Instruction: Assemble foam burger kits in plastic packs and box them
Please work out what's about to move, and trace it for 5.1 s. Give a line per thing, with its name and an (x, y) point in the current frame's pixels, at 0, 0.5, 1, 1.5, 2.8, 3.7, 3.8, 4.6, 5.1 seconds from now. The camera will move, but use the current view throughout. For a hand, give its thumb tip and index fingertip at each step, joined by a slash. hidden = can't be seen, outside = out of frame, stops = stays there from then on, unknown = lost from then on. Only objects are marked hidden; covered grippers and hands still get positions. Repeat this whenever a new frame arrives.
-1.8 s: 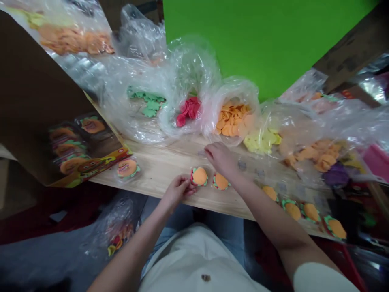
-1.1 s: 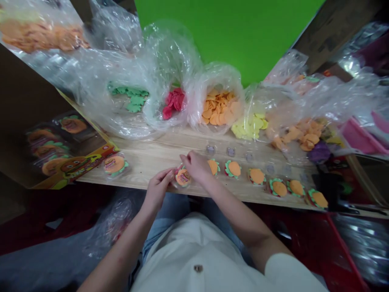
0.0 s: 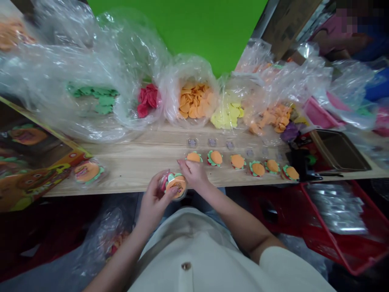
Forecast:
foam burger in clear plastic pack: (176, 184) (183, 183) (181, 224) (182, 233) (187, 234) (186, 221) (187, 212) (191, 211) (192, 227)
left hand: (177, 187)/(169, 172) (183, 187)/(171, 175) (176, 231)/(175, 213) (177, 230)/(178, 225) (177, 223)/(182, 224) (178, 207)/(184, 206) (182, 208)/(185, 198) (189, 198)/(193, 197) (193, 216)/(195, 216)
right hand: (180, 160)/(185, 174) (197, 170)/(190, 181) (182, 211)/(188, 213) (184, 219)/(189, 225) (196, 226)/(203, 232) (194, 206)/(199, 215) (194, 198)/(197, 208) (204, 209)/(208, 218) (196, 221)/(199, 225)

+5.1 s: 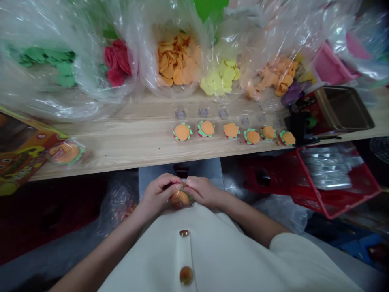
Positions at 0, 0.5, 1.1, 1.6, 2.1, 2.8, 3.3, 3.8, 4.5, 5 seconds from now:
foam burger in clear plastic pack: (181, 196) (181, 180) (179, 194) (177, 199) (175, 161) hidden hidden (245, 138) (213, 127) (174, 119)
left hand: (181, 187)/(183, 186) (170, 180)/(171, 175) (171, 185)/(175, 182) (178, 188)/(181, 188) (171, 159)/(173, 153) unknown
right hand: (184, 190)/(189, 194) (193, 171)/(193, 179) (177, 175)/(189, 181) (183, 191)/(187, 195) (189, 153)/(188, 163) (289, 135)/(282, 136) (323, 129)/(322, 132) (317, 145)/(309, 146) (218, 142)/(228, 124) (195, 143)/(191, 144)

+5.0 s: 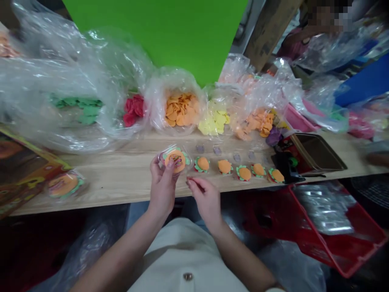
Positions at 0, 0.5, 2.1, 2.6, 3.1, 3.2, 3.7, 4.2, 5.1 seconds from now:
foam burger in clear plastic pack: (174, 161) (99, 190) outside outside outside outside outside outside outside
left hand: (170, 163)/(165, 157) (64, 191)/(63, 180) outside outside outside outside outside outside outside
right hand: (191, 182)/(187, 181) (122, 197)/(123, 198) unknown

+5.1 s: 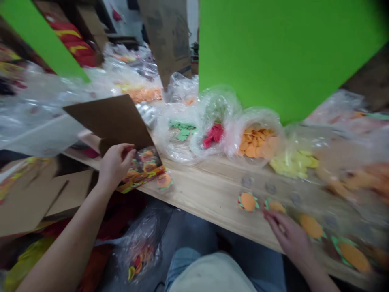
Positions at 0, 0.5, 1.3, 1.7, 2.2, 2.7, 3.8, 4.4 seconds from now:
foam burger in clear plastic pack: (247, 202) (249, 199) (240, 205) (239, 240) (237, 236) (239, 199) (231, 270) (230, 256)
left hand: (141, 158)/(140, 153) (240, 200)/(240, 199) (236, 200)/(233, 200) (237, 229)/(237, 227) (245, 247)/(236, 222) (242, 206)/(231, 189) (231, 249)/(229, 248) (243, 255)/(241, 240)
right hand: (264, 215)/(259, 210) (253, 169)/(252, 171) (245, 189)/(245, 194) (228, 205)/(233, 221) (249, 215)/(244, 220) (257, 195)/(246, 201) (236, 245)/(241, 259) (238, 232)/(239, 245)

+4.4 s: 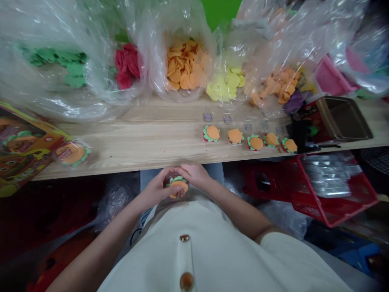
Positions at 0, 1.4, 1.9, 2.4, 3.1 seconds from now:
foam burger in clear plastic pack: (177, 187) (218, 133) hidden hidden (201, 128)
left hand: (180, 184)/(180, 174) (221, 134)/(216, 131) unknown
right hand: (179, 168)/(184, 177) (297, 145)/(290, 143) (324, 139)/(324, 141) (314, 153)/(309, 157) (210, 145)/(221, 128)

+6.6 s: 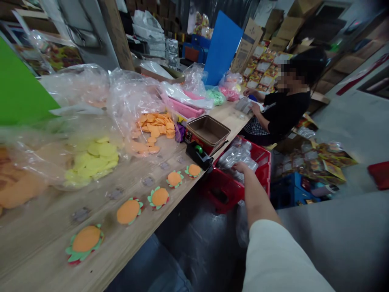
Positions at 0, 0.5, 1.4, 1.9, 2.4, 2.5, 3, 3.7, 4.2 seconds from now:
right hand: (232, 168)/(232, 167) (250, 156)/(249, 158) outside unknown

